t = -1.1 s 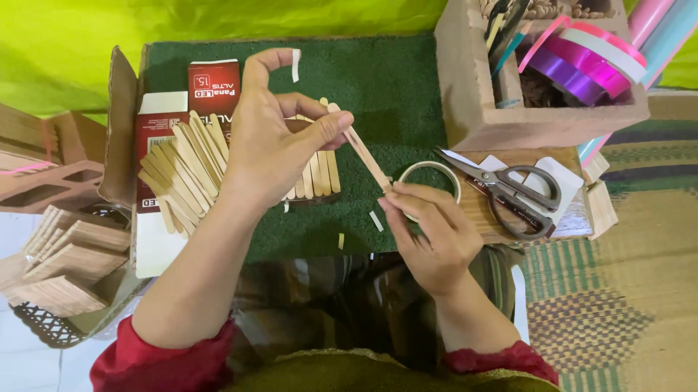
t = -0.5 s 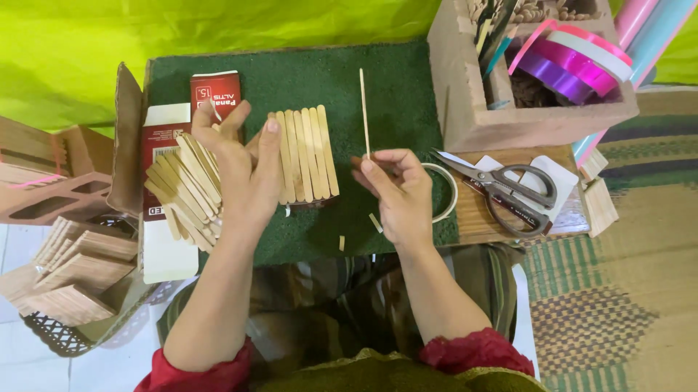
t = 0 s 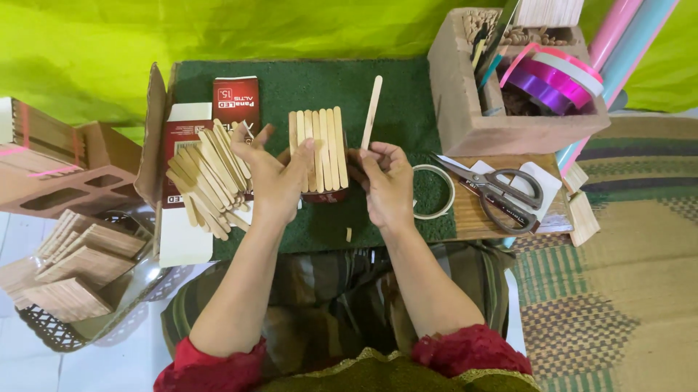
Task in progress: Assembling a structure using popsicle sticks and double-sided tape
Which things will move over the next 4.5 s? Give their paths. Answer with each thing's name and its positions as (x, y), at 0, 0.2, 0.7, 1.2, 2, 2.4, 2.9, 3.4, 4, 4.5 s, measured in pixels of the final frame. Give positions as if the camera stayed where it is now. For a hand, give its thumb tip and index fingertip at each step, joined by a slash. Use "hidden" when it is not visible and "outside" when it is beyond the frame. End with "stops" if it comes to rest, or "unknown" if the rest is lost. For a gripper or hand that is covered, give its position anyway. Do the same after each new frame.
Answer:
single wooden popsicle stick: (372, 113) (382, 109) (386, 101) (385, 95) (386, 93) (378, 94) (368, 110) (328, 140) (309, 144) (302, 144)
red light bulb box clad with popsicle sticks: (320, 154) (325, 153) (343, 148) (355, 149) (351, 152) (346, 154) (329, 158) (310, 156) (278, 150) (289, 147)
small white strip of tape backing: (248, 130) (254, 129) hidden hidden (283, 123) (284, 120) (278, 120) (276, 119) (265, 114) (264, 104)
left hand: (313, 141)/(244, 124) (310, 139)/(249, 127) (304, 124)/(256, 112) (310, 113)/(272, 113) (304, 130)/(278, 119) (298, 136)/(282, 120) (280, 139)/(279, 117) (277, 138)/(278, 114) (272, 127)/(268, 108) (284, 116)/(269, 103)
right hand: (359, 152)/(369, 142) (366, 149)/(380, 141) (373, 143)/(392, 134) (374, 141)/(392, 130) (375, 139)/(393, 125) (373, 140)/(391, 123) (372, 158)/(387, 138) (336, 191)/(346, 167) (318, 189)/(334, 156) (309, 186)/(326, 153)

